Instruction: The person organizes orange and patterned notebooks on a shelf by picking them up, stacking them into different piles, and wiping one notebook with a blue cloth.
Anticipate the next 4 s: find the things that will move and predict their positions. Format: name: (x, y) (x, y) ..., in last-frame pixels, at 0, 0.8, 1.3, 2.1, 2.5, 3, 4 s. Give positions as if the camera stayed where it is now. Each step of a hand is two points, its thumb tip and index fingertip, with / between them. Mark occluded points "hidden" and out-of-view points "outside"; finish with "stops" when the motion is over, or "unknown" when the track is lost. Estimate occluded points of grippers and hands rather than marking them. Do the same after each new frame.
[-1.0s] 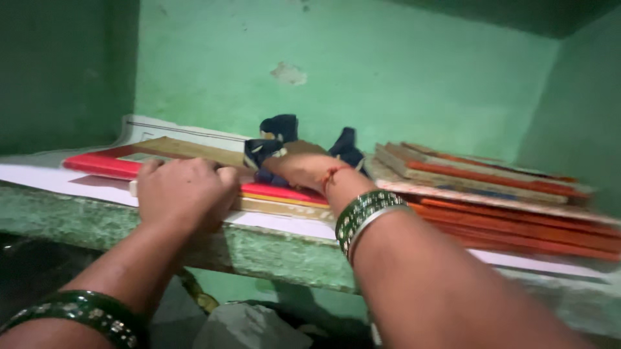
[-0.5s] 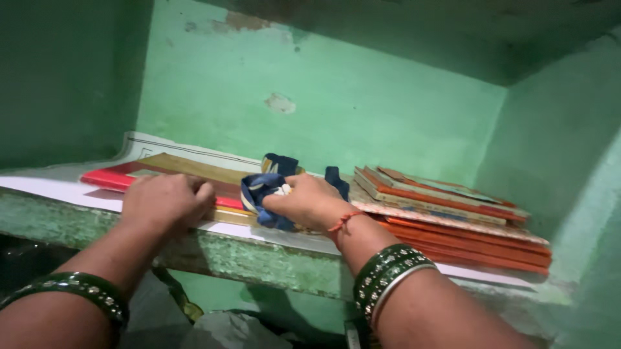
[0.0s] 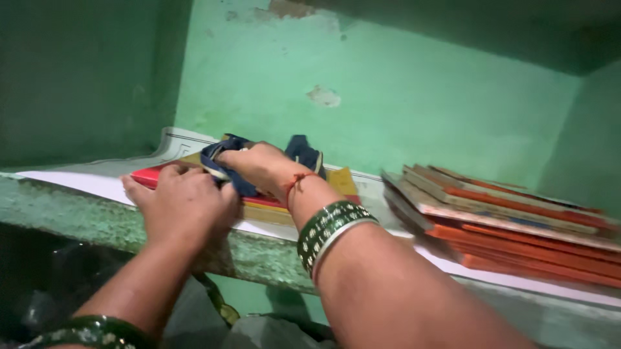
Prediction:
blue patterned cloth: (247, 163) (322, 183) (237, 155) (320, 184) (189, 202) outside (88, 323)
left hand: (227, 186)/(208, 195) (217, 177)/(208, 186) (208, 180)/(192, 177) (216, 185)/(210, 171) (67, 260)/(56, 230) outside outside/(0, 297)
right hand: (223, 160)/(240, 177) (309, 191)/(312, 193) (207, 154)/(215, 158) (292, 201)/(303, 190) (143, 283)/(150, 243) outside (37, 319)/(45, 269)

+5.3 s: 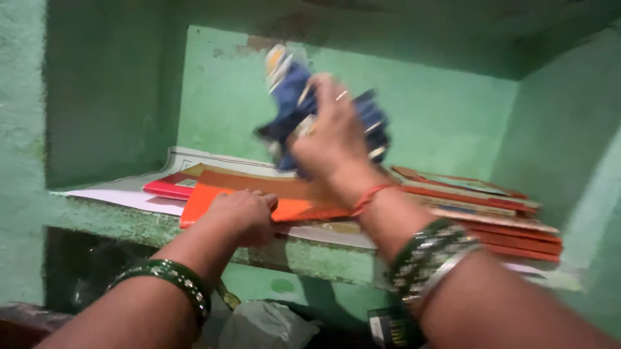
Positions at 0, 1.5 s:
blue patterned cloth: (315, 116) (314, 195)
orange notebook with label: (272, 197) (255, 204)
right hand: (293, 132)/(307, 99) (310, 208)/(316, 192)

